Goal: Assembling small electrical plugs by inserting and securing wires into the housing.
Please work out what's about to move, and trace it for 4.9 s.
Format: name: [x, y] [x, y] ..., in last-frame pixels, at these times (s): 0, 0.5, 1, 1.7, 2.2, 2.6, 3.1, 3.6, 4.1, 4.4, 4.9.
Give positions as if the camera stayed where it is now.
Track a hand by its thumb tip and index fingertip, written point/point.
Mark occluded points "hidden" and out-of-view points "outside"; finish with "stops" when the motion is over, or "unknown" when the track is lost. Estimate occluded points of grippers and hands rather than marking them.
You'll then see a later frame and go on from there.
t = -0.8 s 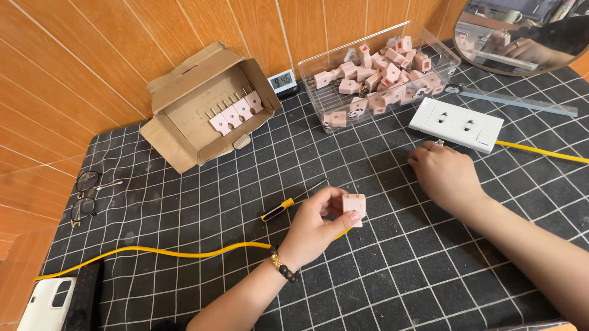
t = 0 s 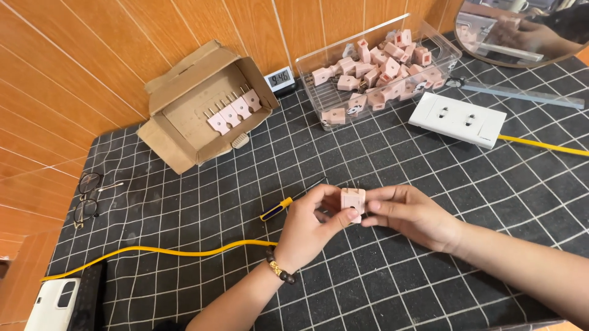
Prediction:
pink plug with yellow cable: [353, 202] [375, 185] [381, 165] [377, 168] [372, 168] [373, 167] [372, 169] stops
yellow-handled screwdriver: [286, 202] [287, 202] [298, 165] [328, 199] [332, 196] [328, 195] [328, 195] [331, 197] [321, 189] stops
left hand: [358, 211]/[347, 196] [289, 206]/[288, 183] [291, 177]/[299, 160] [332, 203]/[332, 192] [335, 205]/[339, 193] [335, 206]/[331, 184] [330, 202]/[330, 191] [336, 210]/[335, 194] [322, 199]/[319, 188] [323, 199]/[318, 180] [320, 196]/[321, 188]
right hand: [366, 205]/[351, 199] [374, 196]/[364, 184] [379, 173]/[376, 167] [377, 181]/[378, 173] [373, 185]/[376, 175] [374, 183]/[375, 172] [372, 183]/[374, 174] [371, 183]/[372, 174] stops

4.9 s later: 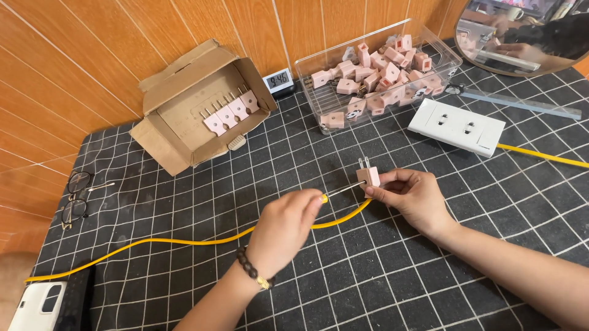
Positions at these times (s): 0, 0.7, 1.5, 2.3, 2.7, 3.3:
pink plug with yellow cable: [368, 177] [378, 169] [376, 173] [376, 174] [372, 176] [373, 179]
yellow-handled screwdriver: [322, 199] [326, 203] [328, 211] [328, 209] [317, 196] [291, 193]
left hand: [320, 203]/[321, 195] [332, 211]/[327, 200] [329, 208]/[328, 229] [330, 210]/[340, 219] [317, 204]/[324, 195] [371, 278]/[382, 263]
right hand: [369, 191]/[370, 184] [378, 182]/[372, 168] [375, 192]/[371, 174] [376, 194]/[380, 171] [372, 192]/[372, 175] [383, 180]/[362, 175]

